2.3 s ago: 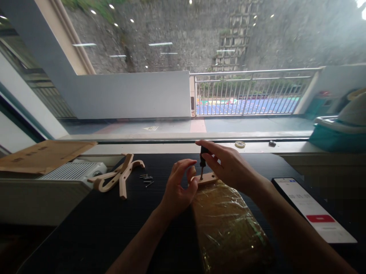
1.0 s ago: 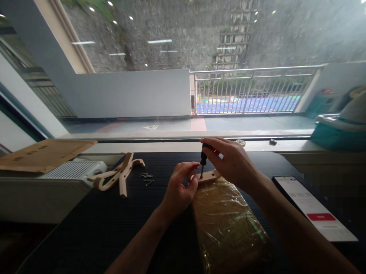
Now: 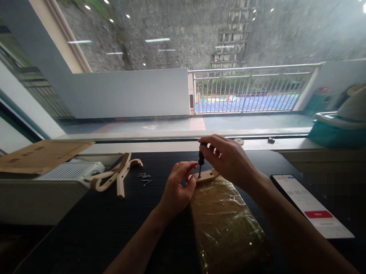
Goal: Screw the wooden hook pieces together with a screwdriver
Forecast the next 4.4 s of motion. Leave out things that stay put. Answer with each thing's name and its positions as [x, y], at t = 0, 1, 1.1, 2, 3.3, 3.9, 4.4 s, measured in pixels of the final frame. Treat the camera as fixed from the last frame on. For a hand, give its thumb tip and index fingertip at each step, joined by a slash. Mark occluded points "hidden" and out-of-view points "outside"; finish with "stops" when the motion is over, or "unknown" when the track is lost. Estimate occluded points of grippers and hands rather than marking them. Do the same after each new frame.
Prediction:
left hand: [194, 175]/[198, 164] [193, 176]/[199, 164] [194, 176]/[198, 164] [193, 175]/[198, 163] [201, 182]/[197, 174] stops
right hand: [202, 149]/[198, 144] [201, 150]/[198, 145] [201, 151]/[196, 144] [201, 151]/[195, 144] [201, 154]/[204, 156] [197, 153]/[201, 157] [196, 150]/[200, 155]

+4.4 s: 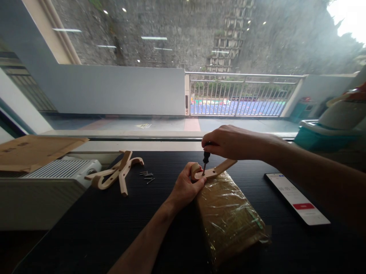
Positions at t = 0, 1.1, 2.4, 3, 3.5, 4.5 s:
black-handled screwdriver: [206, 158] [207, 158] [224, 158] [221, 159] [222, 158] [224, 164]
right hand: [205, 148]/[207, 154] [206, 149]/[207, 154] [223, 152]/[225, 154] [222, 155]/[221, 157] [219, 149]/[226, 155] [222, 162]/[226, 164]

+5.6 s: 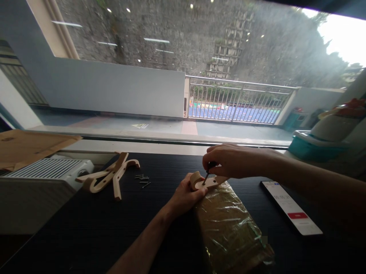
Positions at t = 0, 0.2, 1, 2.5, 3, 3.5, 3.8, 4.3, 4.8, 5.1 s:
right hand: [212, 171]/[209, 174] [212, 172]/[209, 175] [214, 169]/[213, 173] [209, 170]/[207, 164] [209, 168]/[209, 167] [212, 168]/[213, 169] [212, 170]/[211, 168] [213, 168]/[210, 170] stops

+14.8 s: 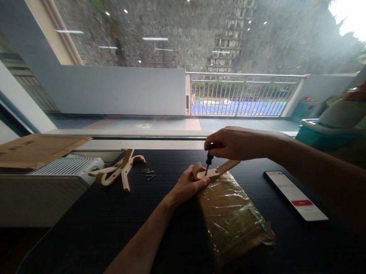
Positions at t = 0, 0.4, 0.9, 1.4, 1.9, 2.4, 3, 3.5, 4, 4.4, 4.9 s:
left hand: [210, 180]/[205, 173] [209, 182]/[204, 174] [209, 183]/[205, 174] [208, 182]/[204, 174] [208, 182]/[205, 174] [208, 182]/[204, 173] [208, 182]/[204, 174] [208, 182]/[205, 174] [208, 182]/[205, 174] [208, 181]/[204, 175] [211, 189]/[205, 181]
right hand: [211, 153]/[208, 155] [207, 153]/[211, 156] [208, 154]/[208, 157] [208, 154]/[207, 156] [206, 152]/[209, 156] [204, 153]/[209, 156] [207, 151]/[210, 154] [207, 154]/[208, 158] [207, 155]/[208, 157] [206, 154]/[210, 158] [217, 165]/[212, 166]

